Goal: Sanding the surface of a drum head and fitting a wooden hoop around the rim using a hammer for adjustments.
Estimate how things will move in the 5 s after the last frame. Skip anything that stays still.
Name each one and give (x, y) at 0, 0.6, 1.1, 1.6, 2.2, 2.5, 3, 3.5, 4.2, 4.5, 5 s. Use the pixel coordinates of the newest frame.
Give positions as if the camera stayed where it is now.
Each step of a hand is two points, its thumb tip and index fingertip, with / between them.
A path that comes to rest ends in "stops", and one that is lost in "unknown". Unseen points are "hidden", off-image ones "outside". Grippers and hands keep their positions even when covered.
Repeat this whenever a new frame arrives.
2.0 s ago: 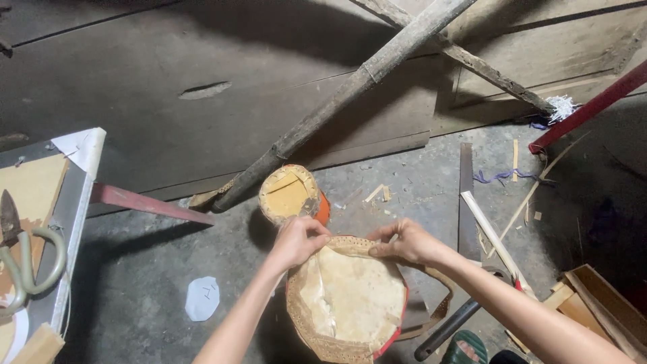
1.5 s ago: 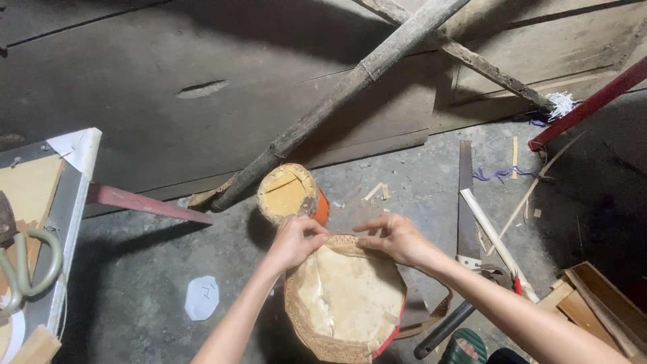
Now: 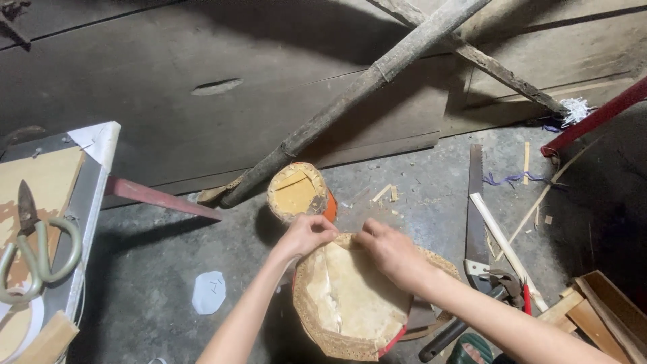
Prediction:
long curved tan strip: (445, 266) (434, 261) (438, 264) (441, 265) (441, 266) (446, 275) (459, 320) (457, 332) (458, 285) (458, 284) (452, 282)
left hand: (335, 237)/(337, 230) (327, 235)/(333, 231) (350, 243)/(352, 236) (342, 239)/(346, 230) (313, 238)/(326, 227) (339, 271)/(351, 249) (345, 266)/(351, 250) (356, 238)/(344, 231) (357, 244)/(349, 236) (326, 235)/(327, 228) (307, 263)/(311, 243)
right hand: (364, 248)/(361, 248) (368, 267)/(366, 257) (367, 266)/(358, 243) (365, 263)/(361, 246) (369, 253)/(367, 256) (370, 254)/(365, 257) (415, 247)/(397, 229) (408, 249)/(404, 238) (371, 268)/(367, 246) (371, 267)/(364, 248) (370, 258)/(364, 238)

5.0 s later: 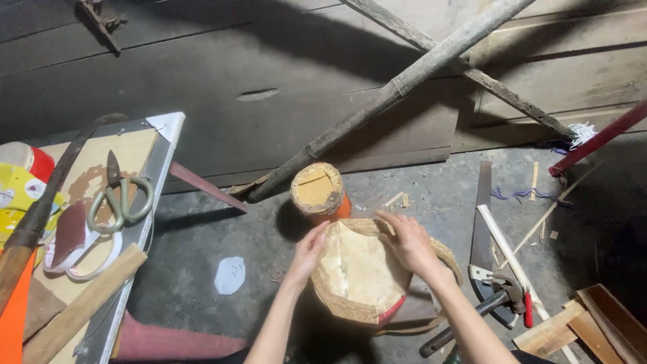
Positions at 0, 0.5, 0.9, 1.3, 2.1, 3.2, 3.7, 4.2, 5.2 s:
long curved tan strip: (451, 261) (388, 269) (383, 263) (398, 278) (419, 235) (429, 238) (440, 249) (477, 311) (477, 311)
left hand: (325, 235)/(329, 220) (323, 236)/(329, 223) (323, 233)/(328, 221) (324, 235)/(329, 222) (324, 233)/(329, 221) (324, 232)/(328, 219) (319, 232)/(320, 220) (282, 247)/(286, 240) (298, 282)/(316, 273)
right hand: (379, 237)/(375, 220) (370, 222)/(361, 221) (374, 212)/(368, 213) (376, 221)/(367, 217) (372, 219)/(364, 211) (372, 219)/(367, 218) (396, 216)/(392, 209) (463, 220)/(454, 209) (386, 323)/(410, 277)

